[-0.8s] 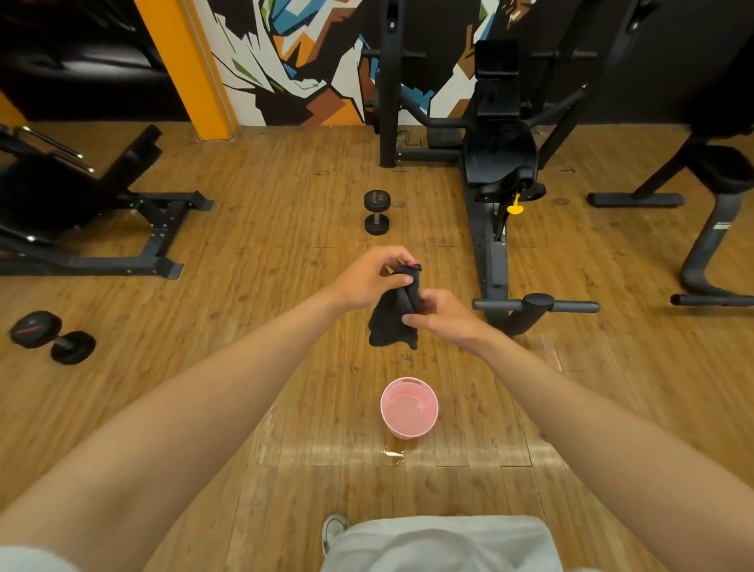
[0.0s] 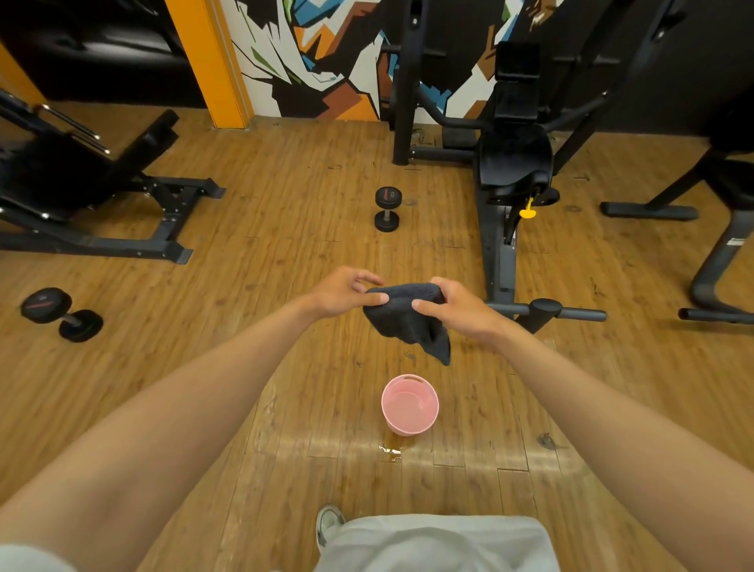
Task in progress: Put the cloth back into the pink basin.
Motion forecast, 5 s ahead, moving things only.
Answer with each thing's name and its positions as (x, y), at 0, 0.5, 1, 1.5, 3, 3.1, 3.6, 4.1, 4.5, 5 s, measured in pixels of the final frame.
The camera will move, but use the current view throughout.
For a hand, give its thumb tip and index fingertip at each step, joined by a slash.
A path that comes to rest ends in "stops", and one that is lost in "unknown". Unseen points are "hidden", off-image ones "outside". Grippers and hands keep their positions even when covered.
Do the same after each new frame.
dark gray cloth: (410, 316) (412, 330) (406, 331) (404, 330) (421, 336) (419, 332) (417, 334) (418, 338) (394, 370) (383, 415)
left hand: (384, 300)/(382, 293) (374, 368)/(381, 344) (361, 306)/(375, 321) (363, 331)/(366, 320) (403, 325)/(399, 319) (397, 322)/(387, 314) (393, 333)/(398, 319) (398, 319)/(393, 318) (374, 364)/(371, 359) (369, 423)/(367, 419)
right hand: (412, 300)/(419, 302) (423, 312)/(426, 295) (444, 308)/(443, 301) (450, 332)/(447, 308) (434, 316)/(424, 312) (436, 316)/(431, 309) (440, 337)/(440, 323) (443, 317)/(438, 323) (408, 365)/(408, 358) (396, 413)/(397, 412)

